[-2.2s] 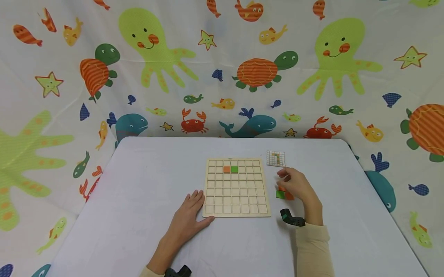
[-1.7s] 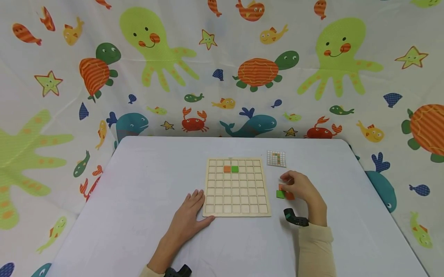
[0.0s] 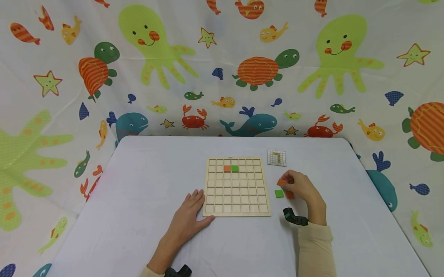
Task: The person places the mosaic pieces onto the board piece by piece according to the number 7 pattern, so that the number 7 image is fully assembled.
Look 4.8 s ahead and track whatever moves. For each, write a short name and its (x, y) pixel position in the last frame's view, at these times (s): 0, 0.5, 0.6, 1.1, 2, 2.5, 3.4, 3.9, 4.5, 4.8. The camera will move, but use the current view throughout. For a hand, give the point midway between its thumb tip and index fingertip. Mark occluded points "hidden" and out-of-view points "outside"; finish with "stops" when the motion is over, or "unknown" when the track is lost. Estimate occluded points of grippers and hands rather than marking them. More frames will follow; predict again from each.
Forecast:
orange square mosaic tile: (282, 182) (281, 180) (281, 178) (279, 176) (272, 172) (267, 171) (256, 171) (249, 172) (245, 171) (244, 170)
right hand: (278, 184) (279, 180) (279, 179) (277, 175) (270, 172) (265, 172) (253, 171) (246, 171) (242, 170) (241, 169)

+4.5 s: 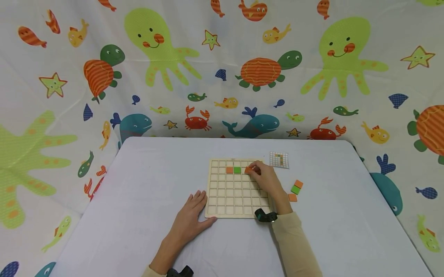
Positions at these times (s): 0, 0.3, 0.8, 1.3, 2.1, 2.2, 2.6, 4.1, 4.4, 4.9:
right hand: (245, 170) (244, 169) (242, 169) (241, 169) (240, 170) (241, 170) (241, 171) (245, 173) (248, 174) (253, 176)

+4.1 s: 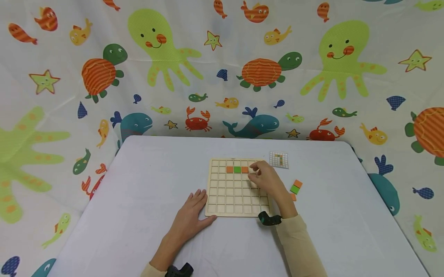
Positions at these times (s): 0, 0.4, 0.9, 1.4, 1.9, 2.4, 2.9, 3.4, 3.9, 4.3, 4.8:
right hand: (246, 172) (248, 173) (253, 175) (258, 177) (264, 180) (269, 181) (271, 185) (274, 192) (277, 196) (277, 195) (277, 191)

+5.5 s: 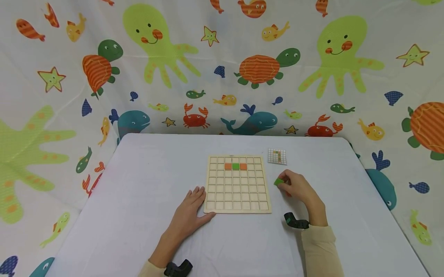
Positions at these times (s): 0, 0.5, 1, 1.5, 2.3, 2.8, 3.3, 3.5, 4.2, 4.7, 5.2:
green square mosaic tile: (278, 182) (276, 177) (271, 174) (263, 173) (256, 171) (251, 171) (247, 173) (245, 172) stops
right hand: (275, 183) (273, 178) (269, 175) (262, 174) (253, 172) (249, 171) (245, 172) (244, 172) (242, 173) stops

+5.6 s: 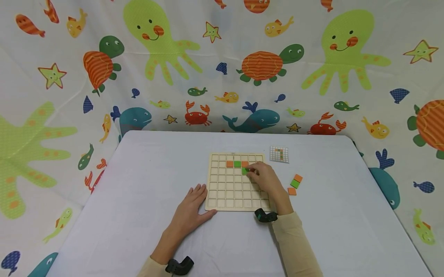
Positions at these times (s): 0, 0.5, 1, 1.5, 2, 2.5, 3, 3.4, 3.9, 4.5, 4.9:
right hand: (242, 172) (246, 169) (249, 169) (252, 170) (256, 171) (265, 170) (273, 169) (279, 169) (284, 170) (290, 172) (292, 174)

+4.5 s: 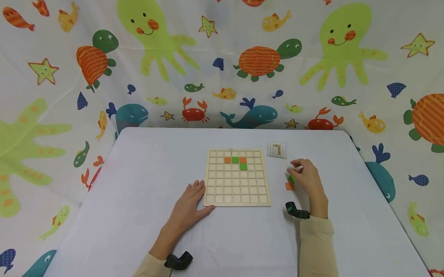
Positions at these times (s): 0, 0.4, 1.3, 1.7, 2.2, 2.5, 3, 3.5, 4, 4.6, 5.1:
orange square mosaic tile: (294, 173) (294, 173) (295, 172) (296, 171) (297, 171) (296, 170) (294, 167) (291, 166) (288, 166) (284, 165) (278, 165)
right hand: (287, 168) (289, 170) (291, 173) (291, 172) (291, 171) (291, 170) (293, 167) (289, 166) (287, 166) (283, 165) (277, 165)

